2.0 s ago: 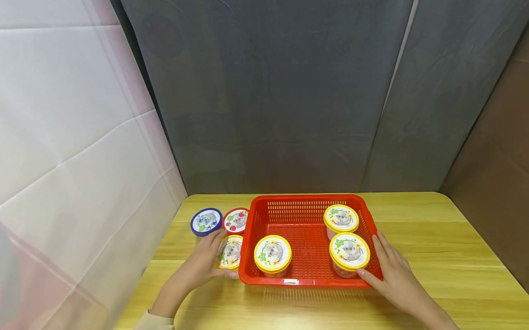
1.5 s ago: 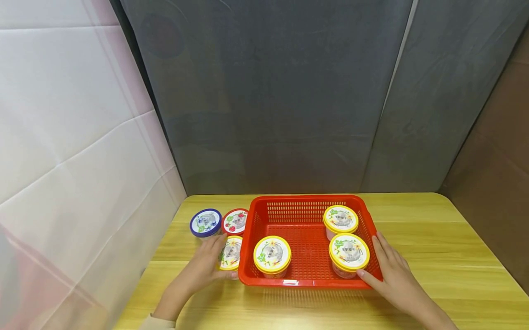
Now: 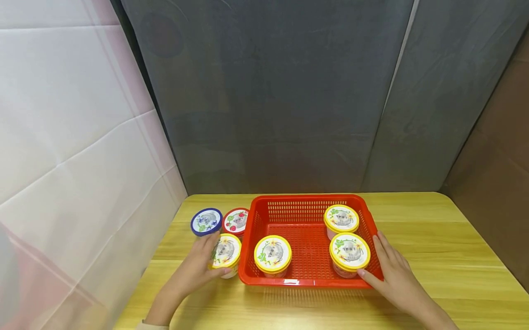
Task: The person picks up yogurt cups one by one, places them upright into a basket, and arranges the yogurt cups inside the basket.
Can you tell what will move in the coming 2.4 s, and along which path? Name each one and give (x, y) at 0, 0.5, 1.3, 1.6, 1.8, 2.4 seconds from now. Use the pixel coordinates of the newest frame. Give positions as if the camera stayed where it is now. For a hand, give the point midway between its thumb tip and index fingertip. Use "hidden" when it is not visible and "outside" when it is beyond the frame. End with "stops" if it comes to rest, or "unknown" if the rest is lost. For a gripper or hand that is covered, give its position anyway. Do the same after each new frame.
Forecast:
yogurt cup with yellow lid: (226, 254) (216, 244) (217, 227) (223, 224) (229, 223) (253, 219)
left hand: (215, 249) (204, 239) (204, 221) (210, 218) (216, 217) (239, 214)

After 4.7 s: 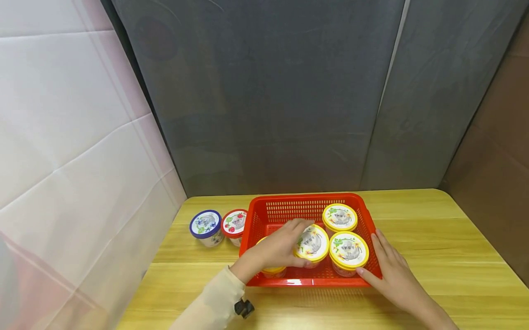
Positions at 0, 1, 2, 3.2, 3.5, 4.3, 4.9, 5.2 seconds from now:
yogurt cup with yellow lid: (312, 246) (311, 253) (311, 255) stops
left hand: (301, 242) (301, 248) (301, 251) (297, 251) (295, 248) (226, 203) (201, 213) (200, 217)

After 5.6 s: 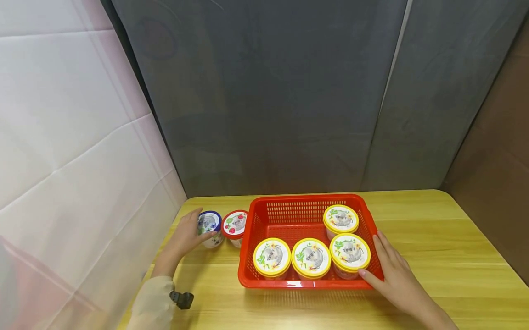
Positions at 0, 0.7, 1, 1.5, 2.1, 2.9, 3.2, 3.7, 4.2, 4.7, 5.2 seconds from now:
yogurt cup with blue lid: (209, 227) (209, 227) (209, 227) (209, 228) (203, 223) (208, 210) (211, 208) (226, 200) (239, 195) (257, 195) (267, 202)
left hand: (198, 220) (198, 222) (198, 222) (197, 221) (190, 216) (195, 204) (200, 201) (215, 193) (229, 190) (247, 190) (258, 195)

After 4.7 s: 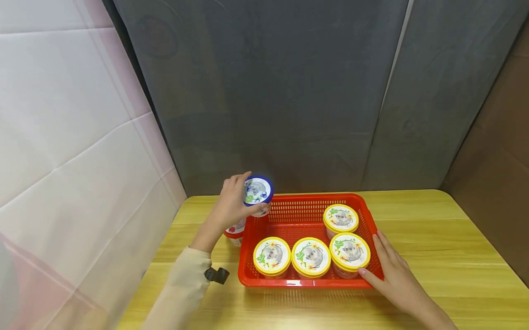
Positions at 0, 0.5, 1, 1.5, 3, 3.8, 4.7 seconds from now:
yogurt cup with blue lid: (257, 194) (267, 201) (272, 208) (274, 216) (276, 222) stops
left hand: (247, 189) (258, 194) (263, 202) (266, 209) (266, 216) (264, 215) (231, 205)

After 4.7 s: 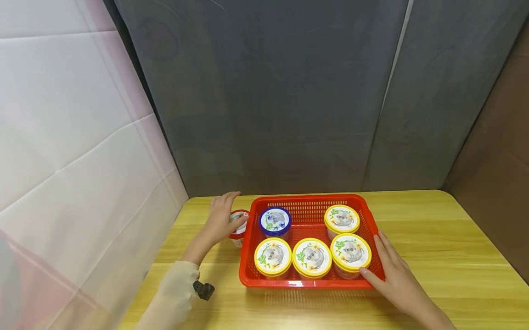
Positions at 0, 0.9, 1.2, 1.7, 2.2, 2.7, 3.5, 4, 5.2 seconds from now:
yogurt cup with red lid: (238, 225) (237, 226) (237, 226) (237, 226) (236, 226) (233, 226) (225, 213) (227, 203) (256, 191)
left hand: (233, 205) (228, 221) (228, 221) (228, 222) (226, 221) (222, 220) (213, 207) (214, 198) (244, 185)

